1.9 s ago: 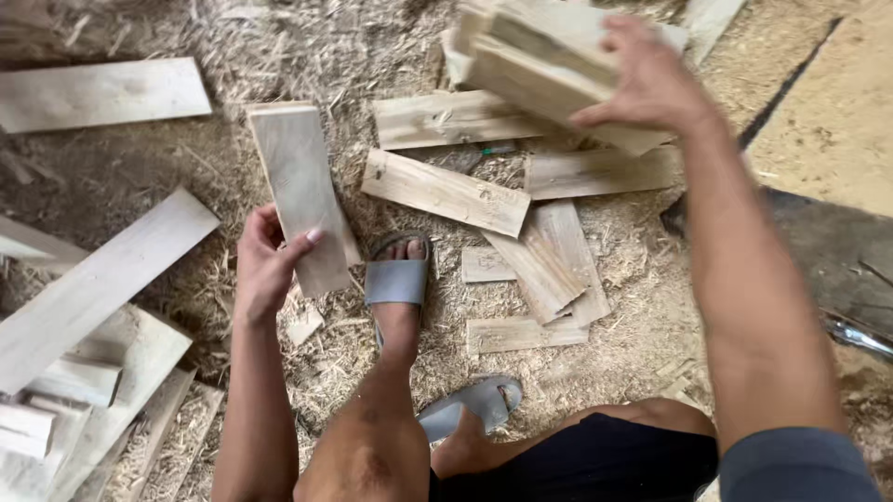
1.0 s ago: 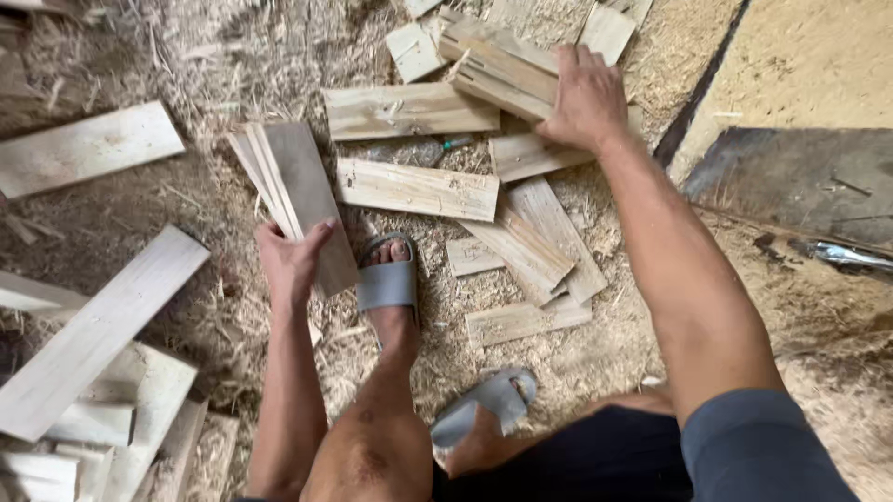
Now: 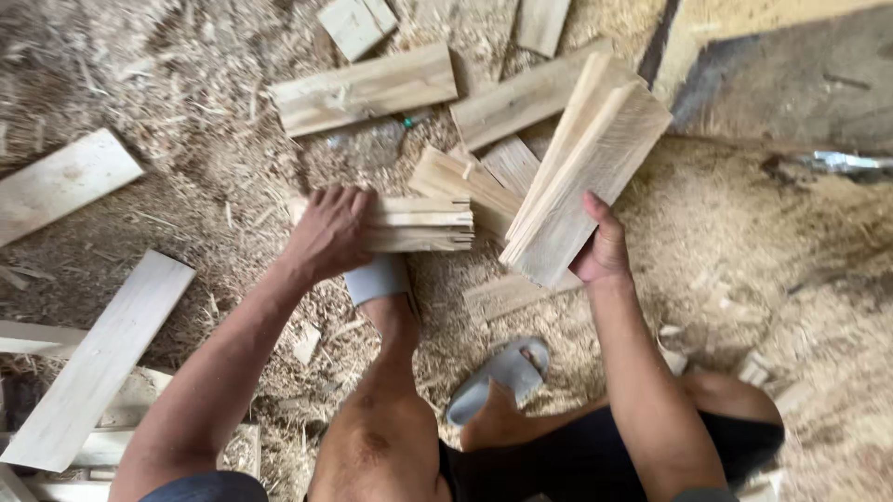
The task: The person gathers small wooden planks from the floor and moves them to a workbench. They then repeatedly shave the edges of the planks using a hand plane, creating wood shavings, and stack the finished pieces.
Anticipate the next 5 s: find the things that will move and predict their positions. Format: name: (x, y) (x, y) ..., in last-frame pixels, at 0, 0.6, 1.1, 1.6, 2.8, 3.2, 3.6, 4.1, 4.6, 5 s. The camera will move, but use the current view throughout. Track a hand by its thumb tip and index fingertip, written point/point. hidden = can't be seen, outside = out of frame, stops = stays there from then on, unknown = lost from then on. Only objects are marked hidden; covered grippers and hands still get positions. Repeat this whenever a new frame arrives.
bundle of pale slotted planks: (384, 224) (362, 109) (378, 114) (385, 137) hidden hidden hidden hidden hidden hidden
bundle of tan slotted planks: (586, 167) (554, 97) (629, 249) (685, 338) outside hidden hidden hidden hidden hidden
wide knotted plank: (364, 89) (373, 45) (376, 74) (387, 104) hidden hidden hidden hidden hidden hidden
tan wooden plank: (523, 100) (523, 100) (562, 232) (602, 329) hidden hidden hidden hidden hidden hidden
left hand: (372, 257)/(372, 187) (362, 137)/(336, 77) (379, 183)/(349, 68) (380, 197)/(342, 98) unknown
right hand: (586, 189)/(563, 161) (558, 70)/(551, 68) (628, 302)/(587, 238) (756, 380)/(695, 344) outside unknown

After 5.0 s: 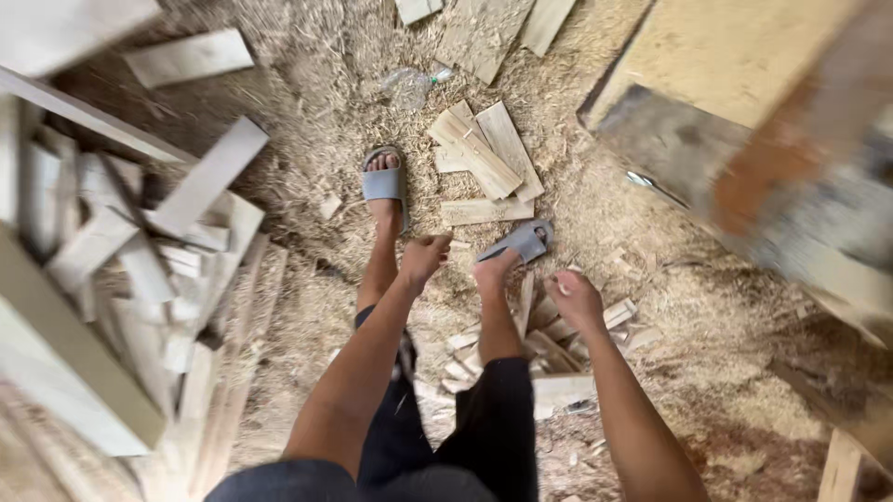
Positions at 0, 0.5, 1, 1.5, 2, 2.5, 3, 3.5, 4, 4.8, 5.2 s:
small bunch of wide planks: (476, 153) (482, 172) (466, 226) (455, 204) (454, 194) (443, 220) (411, 234) (410, 211) (490, 339) (403, 163) (608, 326)
small bunch of narrow planks: (511, 151) (511, 151) (494, 158) (503, 186) (500, 203) (498, 230) (492, 233) (464, 218) (560, 386) outside outside
left hand: (456, 225)/(455, 236) (494, 171)/(489, 178) (480, 223)/(484, 226) (467, 213)/(466, 213) (457, 199)/(463, 200) (443, 224)/(450, 223) (431, 269)/(421, 255) (427, 246)/(420, 232) (485, 362)/(484, 323) (420, 278)/(377, 219) (691, 411)/(618, 343)
right hand: (539, 272)/(550, 262) (505, 162)/(521, 140) (485, 169)/(506, 137) (498, 199)/(523, 183) (485, 210)/(490, 206) (479, 241)/(481, 230) (483, 246)/(493, 229) (444, 234)/(459, 217) (597, 450)/(553, 387) outside outside

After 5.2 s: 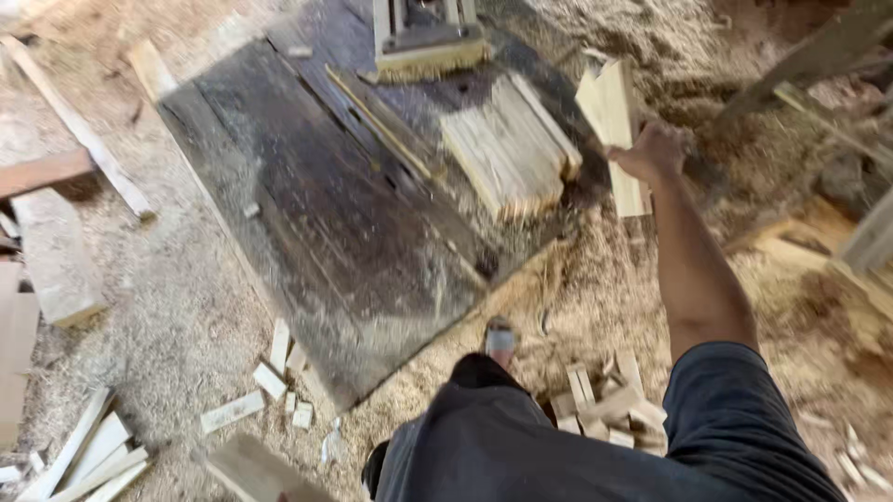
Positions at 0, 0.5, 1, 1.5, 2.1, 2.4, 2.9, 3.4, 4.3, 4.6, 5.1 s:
small bunch of wide planks: (265, 477) (262, 465) (361, 282) (359, 286) (308, 342) (323, 328) (383, 253) (394, 230) (371, 181) (361, 169) (293, 154)
small bunch of narrow planks: (615, 132) (552, 121) stops
pale yellowish plank: hidden hidden hidden (562, 253) (597, 126) (576, 125) stops
left hand: (324, 461)/(312, 468) (282, 464)/(266, 478) (354, 335)/(336, 313) (344, 319)/(352, 299) (304, 380)/(288, 360) (318, 386)/(301, 371) (373, 275)/(380, 258) (388, 265)/(376, 235) (363, 214)/(353, 185) (355, 200)/(345, 171) (315, 192)/(304, 182)
right hand: (602, 156)/(652, 127) (543, 143)/(582, 110) (397, 304)/(398, 274) (565, 247)/(551, 241) (592, 115)/(603, 115) (570, 114)/(568, 110) (422, 261)/(421, 253) (370, 244)/(370, 236) (340, 175)/(351, 178) (329, 162)/(341, 166) (283, 168)/(296, 149)

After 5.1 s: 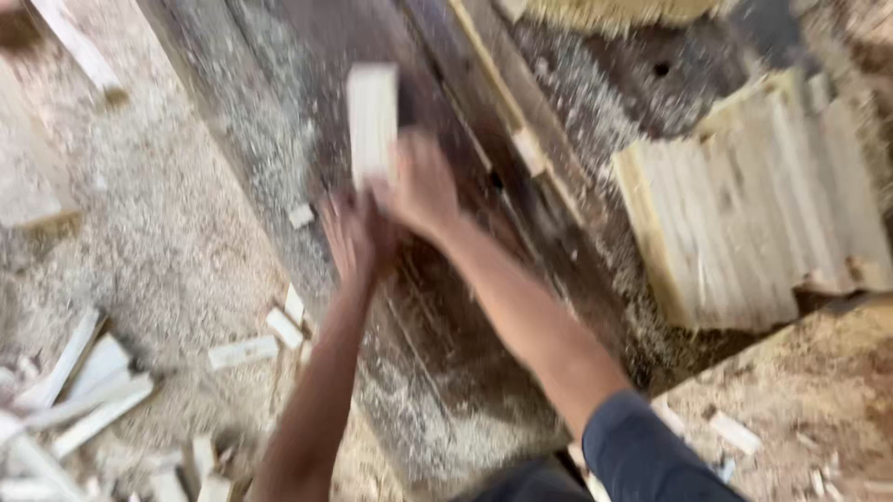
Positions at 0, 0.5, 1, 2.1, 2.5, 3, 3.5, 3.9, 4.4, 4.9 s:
small bunch of wide planks: (373, 139) (491, 280) (493, 219) (367, 101) (285, 254) (581, 428) (808, 501) outside hidden hidden
left hand: (399, 203)/(384, 185) (475, 318)/(454, 272) (479, 263)/(466, 213) (360, 128)/(326, 92) (273, 303)/(308, 295) (524, 456)/(570, 440) outside (627, 469)/(615, 434) (545, 466)/(538, 419) (454, 457)/(454, 413)
right hand: (359, 171)/(381, 135) (458, 295)/(460, 271) (453, 204)/(467, 206) (337, 196)/(352, 205) (469, 395)/(471, 393) (613, 461)/(596, 430) outside/(800, 492) outside (661, 315)/(696, 297) (666, 282)/(685, 259)

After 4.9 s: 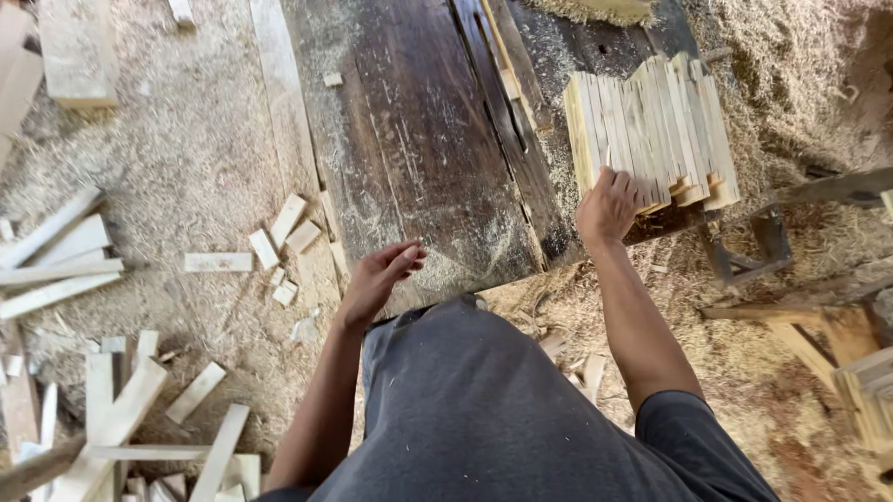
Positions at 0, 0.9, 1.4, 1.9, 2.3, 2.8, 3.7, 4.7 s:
few slotted planks held together: hidden (509, 258) (480, 146) (474, 114) (470, 90) (392, 33) (453, 150) (472, 82)
left hand: (412, 252)/(417, 242) (503, 289)/(510, 242) (481, 169)/(467, 128) (464, 140)/(462, 112) (460, 117)/(460, 83) (406, 73)/(392, 45) (444, 184)/(428, 138) (461, 111)/(462, 73)
right hand: (589, 184)/(603, 164) (584, 250)/(588, 243) (462, 120)/(470, 124) (456, 86)/(466, 102) (449, 60)/(459, 76) (401, 63)/(415, 62) (528, 211)/(534, 227) (451, 46)/(461, 69)

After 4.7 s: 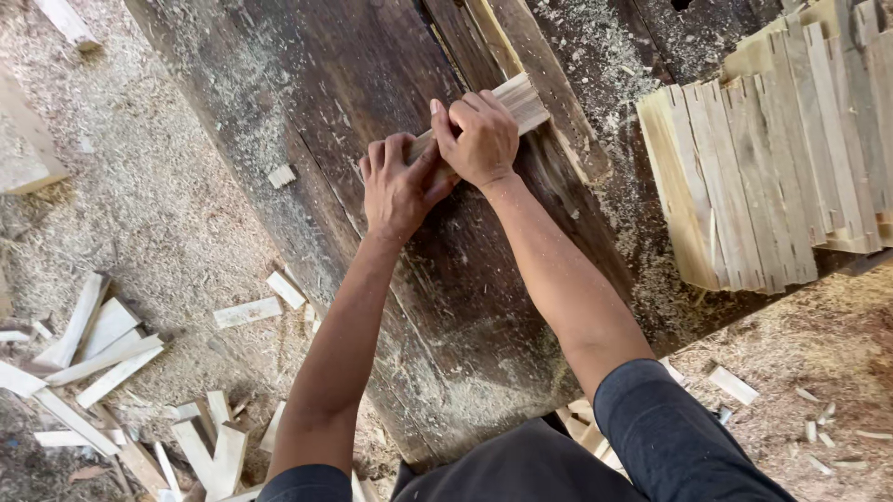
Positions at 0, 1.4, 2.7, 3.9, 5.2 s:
few slotted planks held together: (470, 130) (366, 404) (623, 309) (490, 276) (453, 91)
left hand: (462, 172)/(450, 117) (411, 422)/(374, 406) (586, 357)/(585, 354) (487, 303)/(442, 248) (440, 127)/(424, 80)
right hand: (424, 87)/(448, 116) (770, 277)/(734, 276) (683, 388)/(680, 369) (486, 301)/(493, 297) (388, 48)/(420, 71)

